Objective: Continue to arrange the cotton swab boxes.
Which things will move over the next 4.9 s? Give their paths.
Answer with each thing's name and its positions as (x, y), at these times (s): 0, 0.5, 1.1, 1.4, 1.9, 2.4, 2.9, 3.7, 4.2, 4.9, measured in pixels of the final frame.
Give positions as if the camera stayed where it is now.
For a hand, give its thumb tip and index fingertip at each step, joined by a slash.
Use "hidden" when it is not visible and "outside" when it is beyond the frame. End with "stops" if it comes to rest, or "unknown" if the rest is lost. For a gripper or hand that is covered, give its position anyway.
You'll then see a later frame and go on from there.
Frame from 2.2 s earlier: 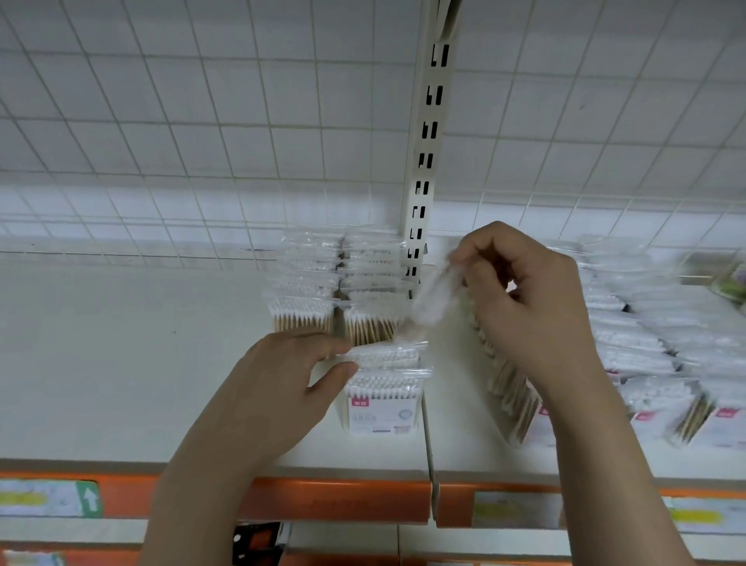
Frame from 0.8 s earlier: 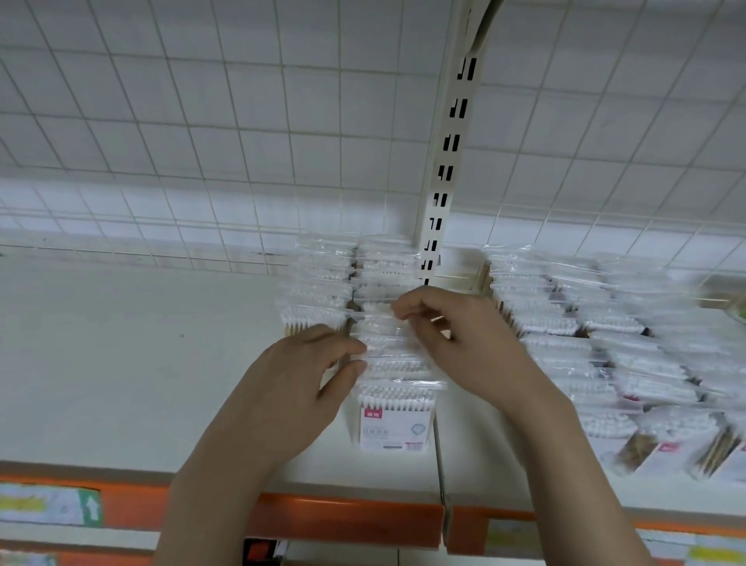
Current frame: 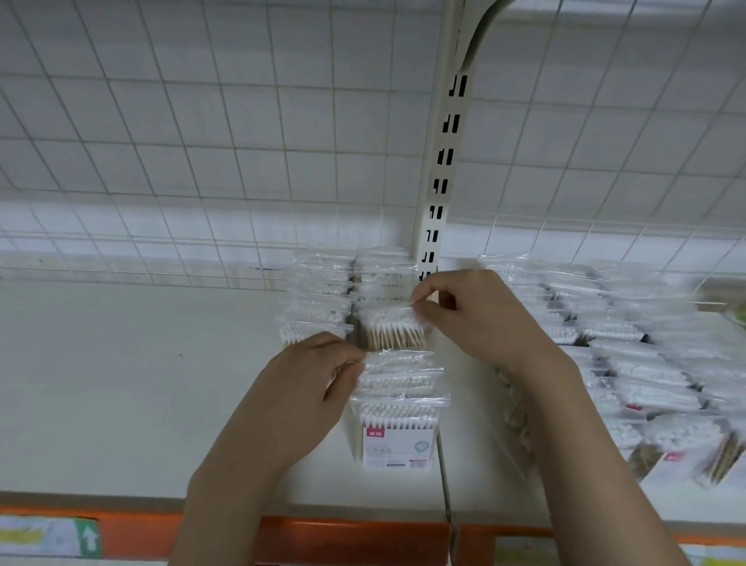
clear packet of cotton swabs: (393, 327) (429, 290) (421, 314) (416, 313) (377, 340) (387, 338) stops
clear packet of cotton swabs: hidden (382, 334) (382, 334) (382, 334) (381, 326) (381, 319) (410, 298) (417, 295) (378, 324) (385, 315)
clear packet of cotton swabs: hidden hidden hidden hidden hidden hidden hidden (375, 320) (375, 314) (376, 305)
clear packet of cotton swabs: (312, 333) (312, 333) (312, 333) hidden hidden hidden hidden hidden hidden (327, 351)
left hand: (359, 358)/(371, 351) (360, 358)/(373, 352) (354, 356)/(367, 349) (347, 358)/(363, 349) (352, 355)/(364, 347) (344, 336)/(361, 328) (347, 337)/(370, 328) (345, 340)/(366, 331) (345, 344)/(362, 343) (324, 334)/(335, 314)
right hand: (417, 300)/(407, 307) (459, 271)/(460, 275) (439, 286)/(422, 275) (432, 281)/(412, 273) (393, 323)/(373, 316) (401, 307)/(395, 301) (434, 268)/(420, 273) (445, 271)/(432, 250) (398, 312)/(379, 313) (386, 290)/(377, 293)

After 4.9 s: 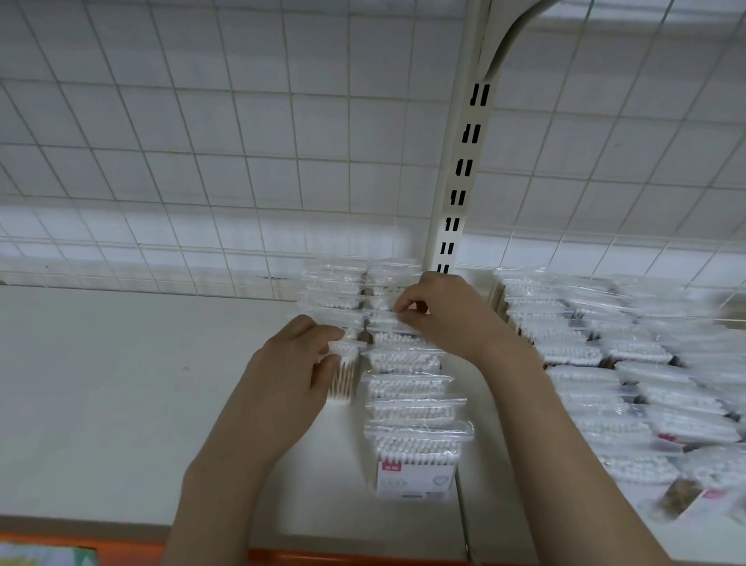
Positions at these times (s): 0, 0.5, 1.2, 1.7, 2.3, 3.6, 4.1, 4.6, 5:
clear packet of cotton swabs: (390, 321) (412, 297) (406, 267) (410, 289) (431, 297) (423, 289) (424, 288) (432, 279) (414, 300)
clear packet of cotton swabs: (339, 369) (341, 370) (331, 371) (313, 398) (325, 368) (335, 389) stops
left hand: (336, 351)/(348, 331) (342, 344)/(343, 330) (328, 339)/(308, 363) (286, 353)/(307, 346) (308, 334)/(327, 317) (384, 332)/(394, 330) (378, 316)/(380, 317) (373, 317)/(384, 322) (381, 320)/(385, 327)
right hand: (400, 304)/(391, 307) (441, 261)/(431, 269) (449, 265)/(448, 237) (448, 271)/(432, 267) (462, 269)/(444, 261) (441, 255)/(425, 251) (442, 254)/(427, 250) (455, 249)/(440, 245) (425, 268)/(410, 266)

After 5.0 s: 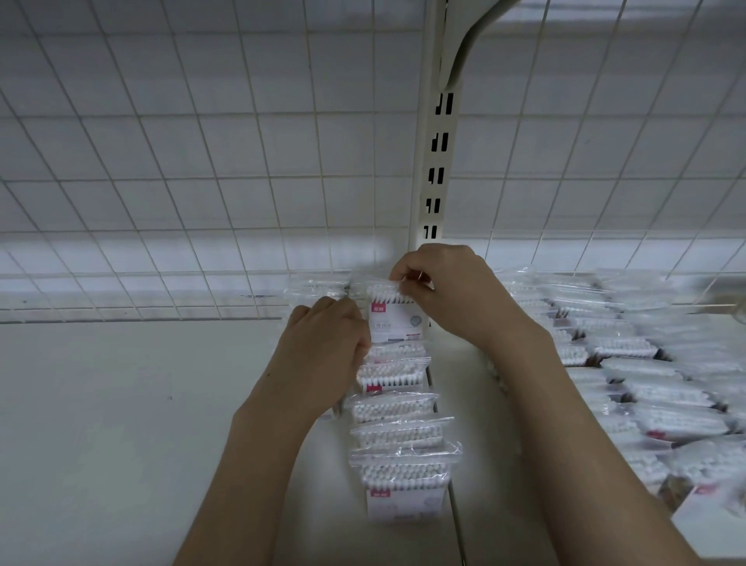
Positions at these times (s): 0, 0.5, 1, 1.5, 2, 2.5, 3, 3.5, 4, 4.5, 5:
clear packet of cotton swabs: (395, 313) (391, 323) (388, 341) stops
clear packet of cotton swabs: hidden hidden hidden (377, 318) (405, 285) (399, 274) (398, 293) (383, 324) (385, 319) (391, 325) (391, 325)
left hand: (364, 335)/(369, 342) (363, 341)/(369, 348) (363, 347)/(367, 353) (361, 346)/(365, 350) (362, 347)/(368, 348) (361, 349)/(368, 350) (360, 347)/(367, 347) (363, 334)/(369, 330) (359, 296)/(367, 274) (370, 302)/(363, 320) (370, 305)/(371, 310)
right hand: (403, 279)/(389, 278) (401, 292)/(384, 295) (402, 322)/(380, 328) (386, 306)/(380, 302) (429, 252)/(418, 260) (429, 259)/(418, 253) (415, 265)/(403, 265) (398, 307)/(378, 307) (415, 297)/(388, 301) (405, 284)/(388, 275) (397, 260)/(390, 268)

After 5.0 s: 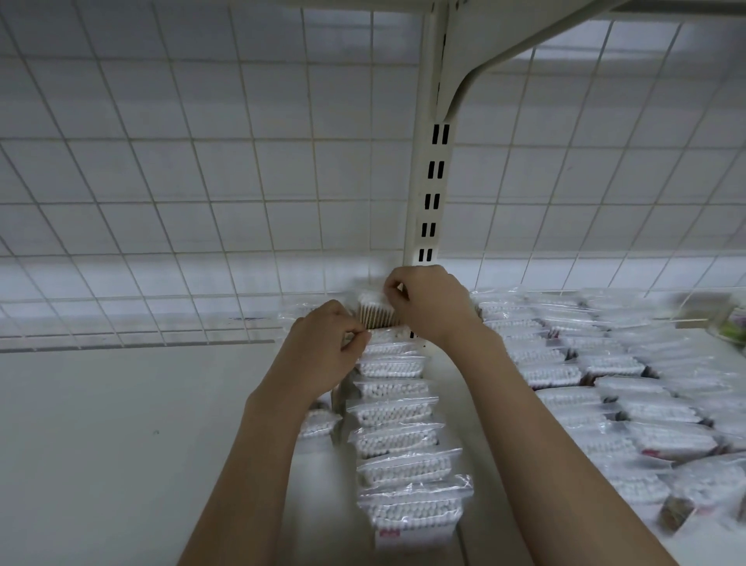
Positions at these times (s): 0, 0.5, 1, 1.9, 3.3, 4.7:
clear packet of cotton swabs: (375, 309) (374, 268) (375, 287) (382, 332) (382, 332) hidden
clear packet of cotton swabs: hidden (374, 314) (374, 314) (374, 314) (374, 278) (368, 312)
left hand: (367, 329)/(367, 333) (366, 329)/(356, 345) (365, 328)/(360, 339) (348, 316)/(354, 324) stops
right hand: (393, 282)/(386, 291) (401, 239)/(402, 250) (402, 254)/(388, 243) (393, 295)/(371, 291) (396, 237)/(405, 253) (389, 285)/(372, 288)

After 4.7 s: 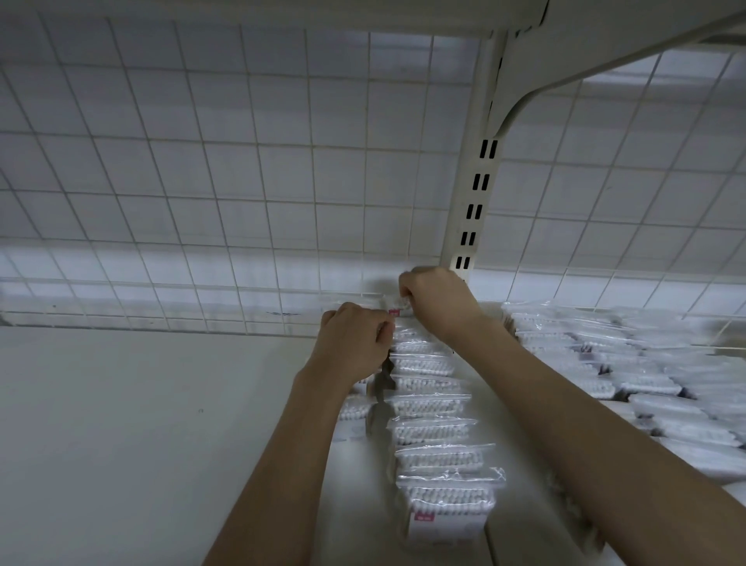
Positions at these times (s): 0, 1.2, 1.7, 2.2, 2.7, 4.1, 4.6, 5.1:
clear packet of cotton swabs: (353, 417) (353, 417) (337, 471) (344, 466) (356, 410) (352, 407) stops
clear packet of cotton swabs: hidden hidden hidden hidden hidden (345, 355) (338, 343) (335, 312)
left hand: (384, 320)/(392, 327) (364, 338)/(359, 323) (350, 513)/(341, 440) (329, 491)/(346, 429) (335, 398)/(334, 383) (336, 399)/(331, 372) (334, 403)/(327, 380) (331, 405)/(329, 378)
right hand: (425, 290)/(408, 292) (398, 535)/(383, 427) (405, 501)/(384, 411) (379, 418)/(378, 382) (387, 355)/(373, 342) (378, 337)/(353, 341) (354, 332)/(349, 333) (366, 275)/(356, 284)

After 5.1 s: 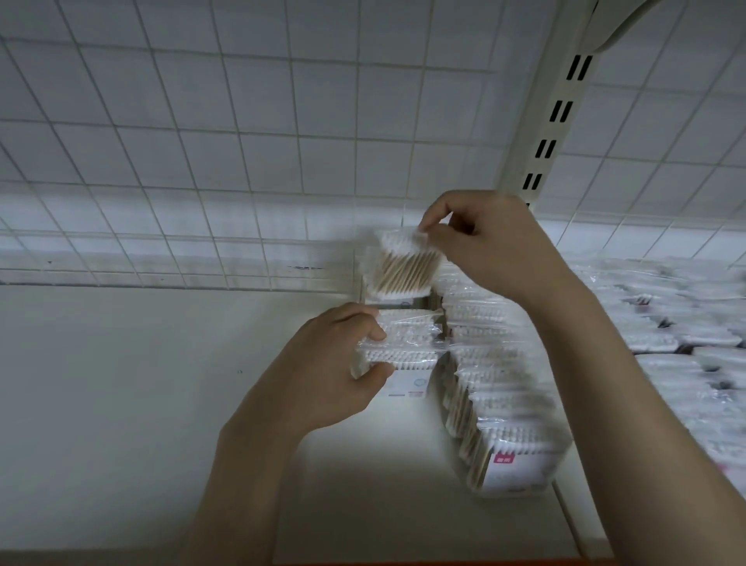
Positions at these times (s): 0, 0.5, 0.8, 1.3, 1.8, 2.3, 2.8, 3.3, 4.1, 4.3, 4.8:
clear packet of cotton swabs: (401, 266) (408, 256) (405, 266) (401, 267) (403, 280) (402, 296) (408, 296) hidden hidden hidden hidden
left hand: (391, 365)/(384, 337) (391, 364)/(385, 335) (393, 358)/(387, 327) (393, 346)/(387, 312) (396, 354)/(387, 324) (392, 332)/(386, 324) (394, 305)/(384, 284) (393, 305)/(384, 301) (400, 295)/(384, 265) (398, 300)/(386, 277) (401, 298)/(382, 251)
right hand: (430, 223)/(419, 234) (443, 236)/(428, 232) (428, 228)/(418, 220) (417, 230)/(400, 228) (409, 260)/(395, 260) (410, 274)/(387, 281) (422, 270)/(414, 272) (411, 278)/(404, 285) (426, 268)/(399, 279) (424, 265)/(396, 275) (421, 264)/(394, 273)

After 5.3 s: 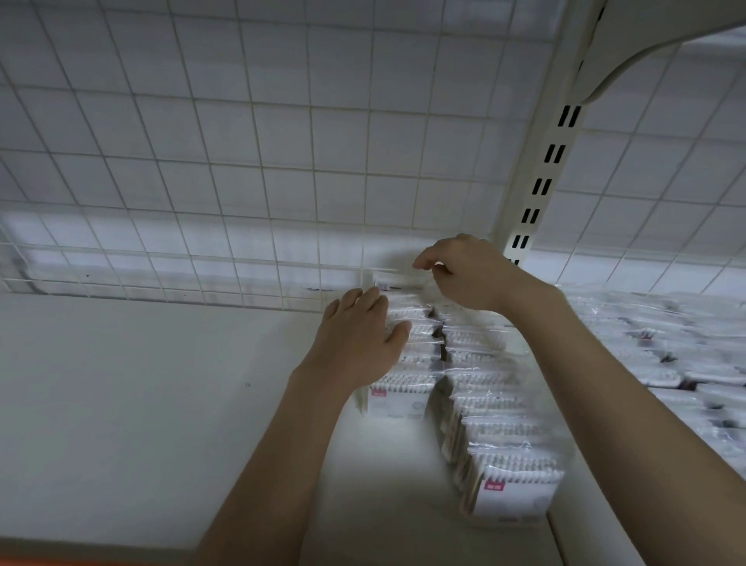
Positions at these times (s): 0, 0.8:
left hand: (404, 320)/(384, 295) (416, 375)/(400, 328)
right hand: (439, 265)/(413, 263) (469, 459)/(473, 385)

